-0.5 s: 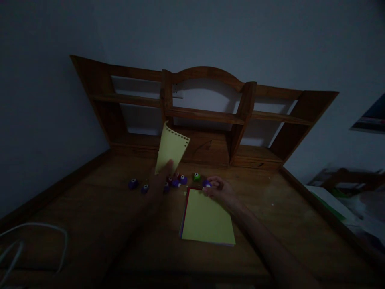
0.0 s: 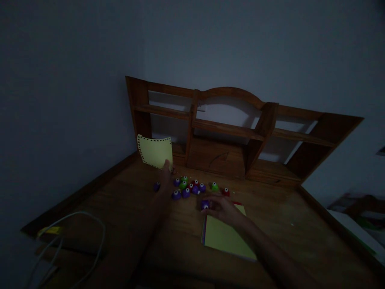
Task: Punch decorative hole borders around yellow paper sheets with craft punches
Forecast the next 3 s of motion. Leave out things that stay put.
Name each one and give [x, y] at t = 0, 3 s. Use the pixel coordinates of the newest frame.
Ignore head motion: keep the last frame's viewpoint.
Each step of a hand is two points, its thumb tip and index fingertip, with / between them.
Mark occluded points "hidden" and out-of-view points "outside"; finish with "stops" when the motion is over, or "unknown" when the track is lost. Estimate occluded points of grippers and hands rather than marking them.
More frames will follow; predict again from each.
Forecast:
yellow paper sheet with punched border: [156, 152] [203, 159]
purple craft punch: [205, 206] [195, 201]
purple craft punch: [186, 193] [222, 186]
left hand: [168, 158]/[172, 165] [207, 179]/[203, 188]
right hand: [205, 212]/[203, 201] [221, 192]/[223, 184]

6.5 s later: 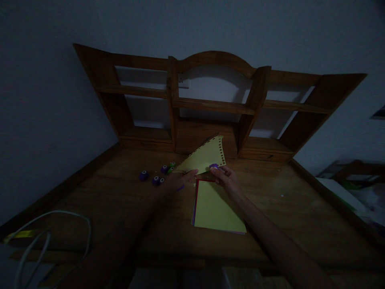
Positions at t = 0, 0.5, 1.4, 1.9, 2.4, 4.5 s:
left hand: [196, 171]/[194, 180] [197, 170]/[195, 174] [196, 171]/[194, 178] [197, 170]/[197, 172] [199, 172]/[196, 179] [199, 172]/[199, 167]

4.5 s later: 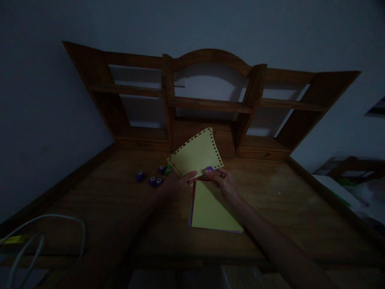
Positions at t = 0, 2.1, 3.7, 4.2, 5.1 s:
yellow paper sheet with punched border: [196, 155] [183, 140] hidden [177, 137] [163, 137]
left hand: [196, 172]/[195, 167] [184, 160]/[184, 159] unknown
right hand: [208, 172]/[213, 178] [204, 178]/[203, 168] [215, 167]/[210, 163] [213, 169]/[208, 164] [217, 166]/[208, 164]

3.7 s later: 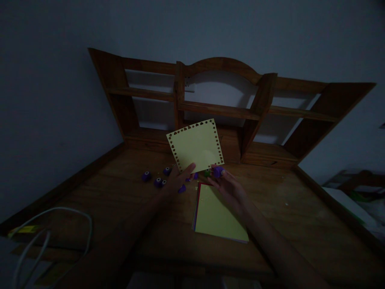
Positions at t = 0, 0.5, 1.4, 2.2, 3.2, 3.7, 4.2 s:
yellow paper sheet with punched border: hidden [186, 140] [172, 139] [174, 139] [147, 134] [123, 138] [130, 135]
purple craft punch: [217, 171] [216, 172] [222, 174] [224, 175] [197, 190] [187, 201] [190, 190]
right hand: [222, 172]/[217, 168] [220, 174]/[215, 169] [223, 171]/[215, 169] [224, 172]/[219, 172] [198, 189]/[197, 187] [185, 206]/[179, 196] [182, 172]/[183, 170]

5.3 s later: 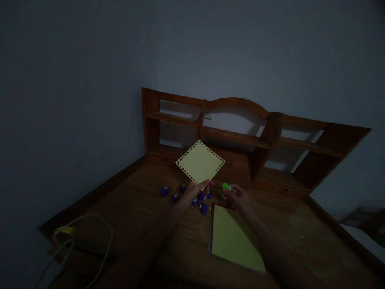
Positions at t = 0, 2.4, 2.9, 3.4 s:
yellow paper sheet with punched border: [200, 163] hidden hidden [214, 175]
right hand: [225, 190]/[226, 188] [231, 199]/[231, 193] stops

